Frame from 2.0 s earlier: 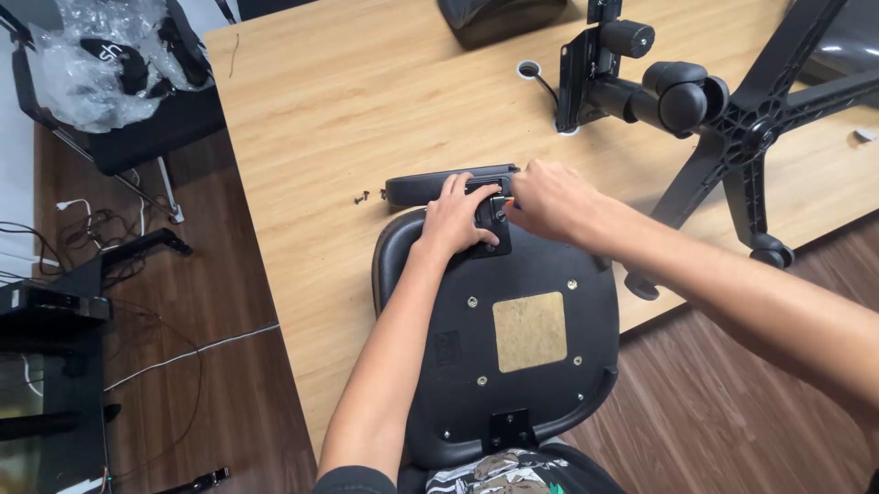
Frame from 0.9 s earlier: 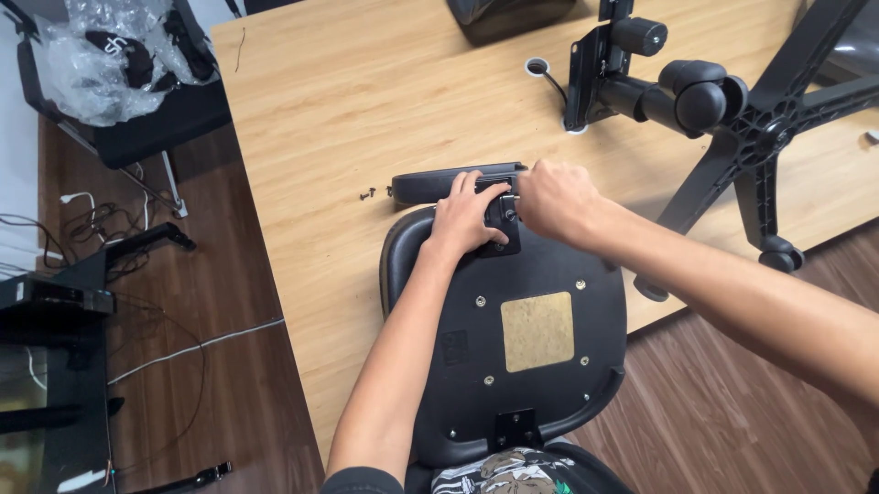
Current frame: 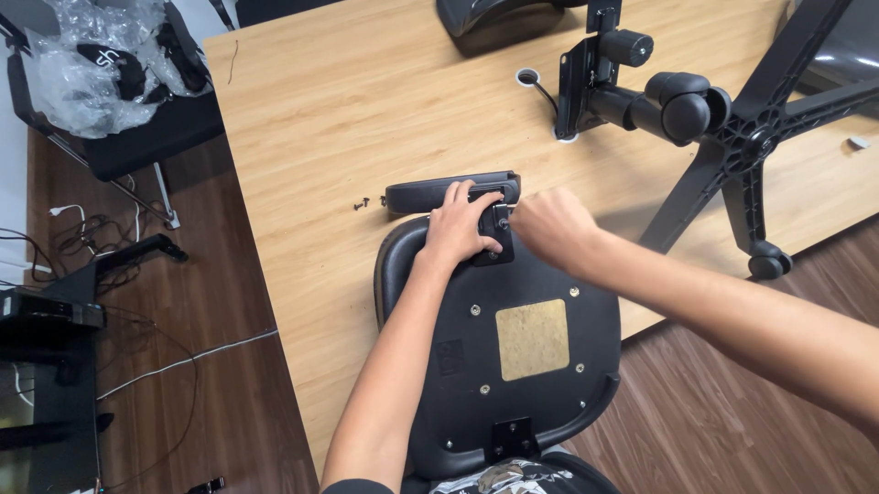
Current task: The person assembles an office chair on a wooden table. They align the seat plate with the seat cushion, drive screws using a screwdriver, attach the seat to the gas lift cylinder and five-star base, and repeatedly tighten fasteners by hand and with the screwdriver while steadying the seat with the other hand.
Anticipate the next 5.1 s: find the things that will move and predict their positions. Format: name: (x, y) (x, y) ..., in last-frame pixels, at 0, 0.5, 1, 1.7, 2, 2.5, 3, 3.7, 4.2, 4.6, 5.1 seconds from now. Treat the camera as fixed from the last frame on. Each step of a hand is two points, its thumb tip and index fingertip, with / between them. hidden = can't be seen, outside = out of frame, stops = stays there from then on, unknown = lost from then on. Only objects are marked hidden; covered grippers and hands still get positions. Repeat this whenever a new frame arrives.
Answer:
black chair seat with armrests: (500, 336) (496, 338) (497, 339) (505, 337) (511, 343) (507, 349) (501, 338) (499, 328) (501, 346) (503, 353) (505, 363)
orange and blue screwdriver: (512, 209) (512, 218) (508, 214) (525, 208) (473, 216) (340, 199) (364, 242) (369, 240) (353, 267) stops
left hand: (497, 255)/(498, 194) (496, 255)/(497, 195) (497, 254)/(499, 193) (498, 213)/(495, 200) (421, 209)/(412, 194) (327, 187)/(336, 186) (364, 249)/(360, 240) (373, 247)/(361, 235) (380, 290)/(378, 279) (402, 313)/(383, 286) (384, 313)/(380, 294)
right hand: (531, 228)/(542, 233) (522, 221)/(534, 221) (521, 222)/(531, 221) (537, 219)/(546, 196) (490, 232)/(494, 205) (473, 221)/(477, 193) (486, 215)/(491, 205) (491, 212)/(490, 200) (513, 240)/(532, 224) (518, 250)/(532, 229) (508, 254)/(525, 239)

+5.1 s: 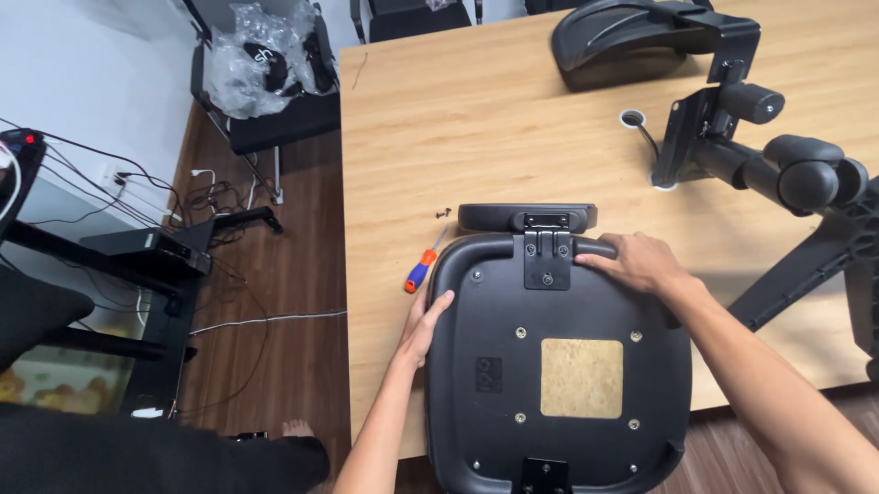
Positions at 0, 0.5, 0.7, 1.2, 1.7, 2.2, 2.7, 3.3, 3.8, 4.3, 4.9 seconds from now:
black chair seat with armrests: (556, 366) (557, 335) (542, 336) (515, 333) (492, 308) (472, 258) (479, 259) (477, 240) (495, 215) (469, 117) (441, 104)
left hand: (448, 292)/(446, 277) (392, 293)/(417, 286) (374, 303)/(400, 298) (349, 294)/(386, 294) (329, 311)/(364, 306) (350, 342)/(383, 319) (389, 366)/(415, 349) (392, 338)/(418, 329) (429, 304)/(446, 302) (428, 210)/(433, 214) (414, 200)/(428, 211)
right hand: (578, 259)/(599, 251) (513, 208)/(550, 185) (493, 214)/(527, 190) (465, 214)/(511, 198) (411, 207)/(458, 180) (365, 213)/(390, 164) (366, 239)/(379, 187) (465, 160)/(473, 98) (492, 145)/(500, 121) (473, 61)/(470, 11) (443, 51)/outside

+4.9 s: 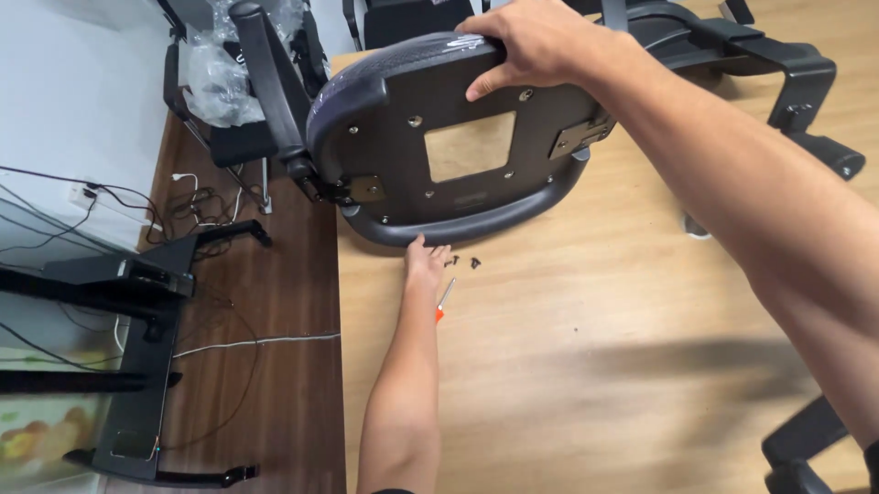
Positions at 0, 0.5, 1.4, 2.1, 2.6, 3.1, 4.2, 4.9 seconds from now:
black chair seat with armrests: (461, 148) (464, 153) (452, 144) (484, 146) stops
chair base with gas lift and backrest: (801, 103) (801, 103) (801, 103) (801, 103) (843, 228) (851, 239) (819, 265) (805, 277)
left hand: (421, 235)/(436, 245) (421, 248)/(425, 248) (427, 249)/(430, 249) (659, 225)/(672, 227) (774, 213)/(779, 221) outside (688, 214)/(669, 198) (665, 199)/(663, 195)
right hand: (472, 105)/(463, 33) (469, 113)/(469, 49) (468, 89)/(463, 22) (816, 84)/(822, 49) (813, 229)/(819, 219) (812, 264)/(818, 238) outside/(865, 278) outside/(836, 281)

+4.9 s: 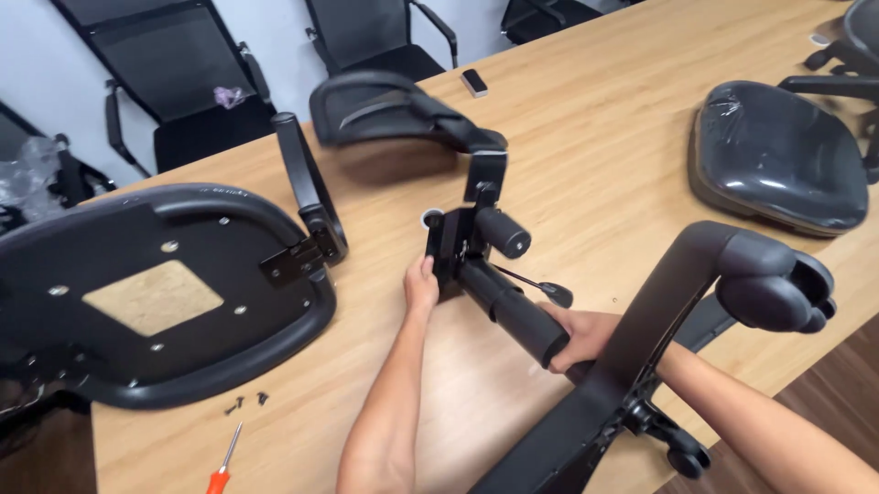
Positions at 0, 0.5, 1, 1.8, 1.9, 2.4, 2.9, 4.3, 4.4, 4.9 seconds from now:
chair base with gas lift and backrest: (515, 313) (507, 311) (496, 337) (475, 337) (466, 340) (467, 353) (462, 348) (485, 373) (484, 374) (483, 390)
left hand: (429, 258)/(430, 254) (444, 179)/(448, 182) (461, 206)/(450, 204) (467, 206)/(472, 175) (448, 223)/(434, 180) (393, 246)/(380, 237) (374, 249)/(383, 244) (477, 337)/(440, 290) (489, 346)/(450, 298) (506, 437)/(460, 350)
right hand: (552, 368)/(525, 316) (539, 376)/(513, 293) (530, 413)/(506, 317) (502, 425)/(501, 323) (495, 430)/(496, 328) (495, 447)/(498, 344) (461, 270)/(478, 270) (463, 321)/(475, 288) (466, 337)/(476, 300) (478, 379)/(493, 386)

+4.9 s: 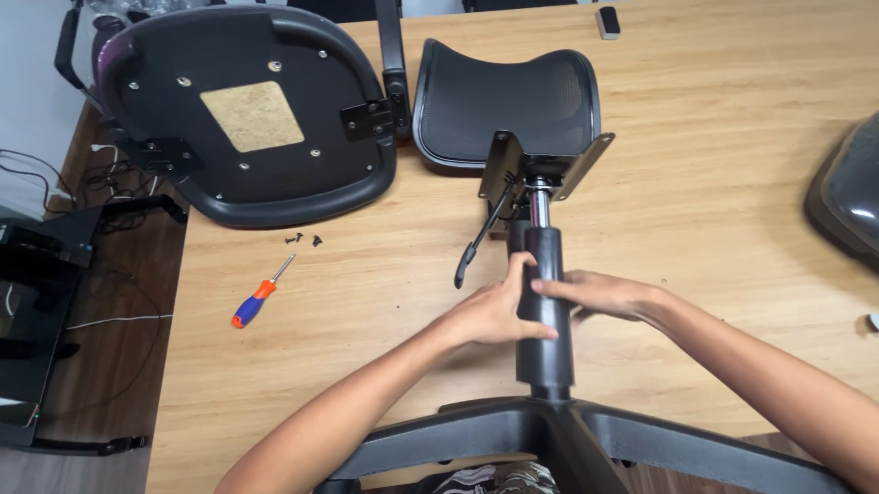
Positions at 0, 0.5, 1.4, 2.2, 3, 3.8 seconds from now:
black chair seat with armrests: (249, 118) (249, 118) (249, 118) (249, 118) (249, 118) (270, 124)
chair base with gas lift and backrest: (544, 295) (542, 309) (574, 315) (579, 306) (569, 306) (559, 300)
left hand: (552, 339)/(533, 256) (542, 330)/(533, 304) (213, 123)/(183, 106) (527, 201)/(512, 179) (518, 152)/(519, 148) (254, 74)/(201, 11)
right hand: (541, 287)/(545, 304) (557, 220)/(561, 227) (404, 147)/(410, 139) (606, 174)/(629, 186) (615, 143)/(602, 151) (410, 119)/(413, 98)

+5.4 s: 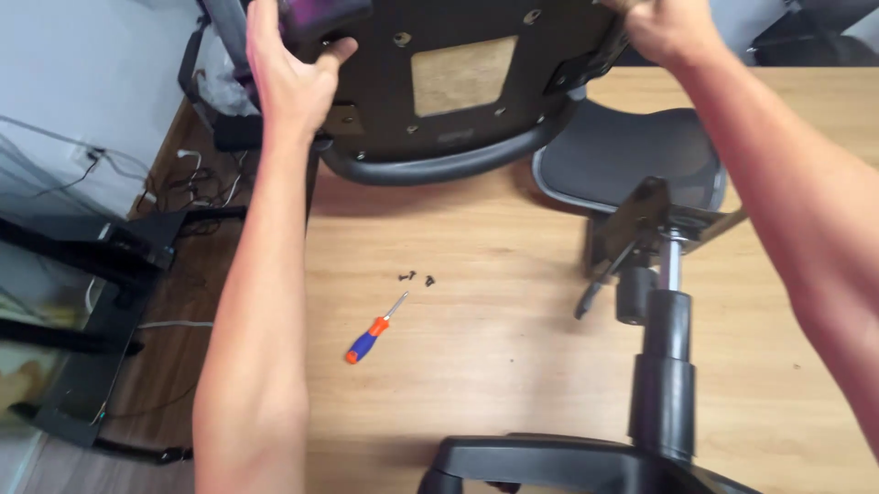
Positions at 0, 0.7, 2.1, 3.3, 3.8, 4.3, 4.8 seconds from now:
black chair seat with armrests: (456, 80) (711, 160) (671, 158) (690, 131) (690, 131) (690, 131) (656, 144)
chair base with gas lift and backrest: (665, 354) (665, 354) (665, 354) (650, 327) (642, 342) (628, 346) (611, 356)
left hand: (355, 48)/outside (622, 104)/(616, 50) (587, 105)/(565, 58) (639, 184)/(626, 182) (629, 194)/(615, 195) (616, 196)/(607, 191) (587, 142)/(574, 110)
right hand: (609, 4)/outside (870, 143)/outside (785, 138)/(810, 87) (721, 169)/(700, 186) (694, 183)/(692, 196) (719, 153)/(710, 149) (719, 121)/(764, 72)

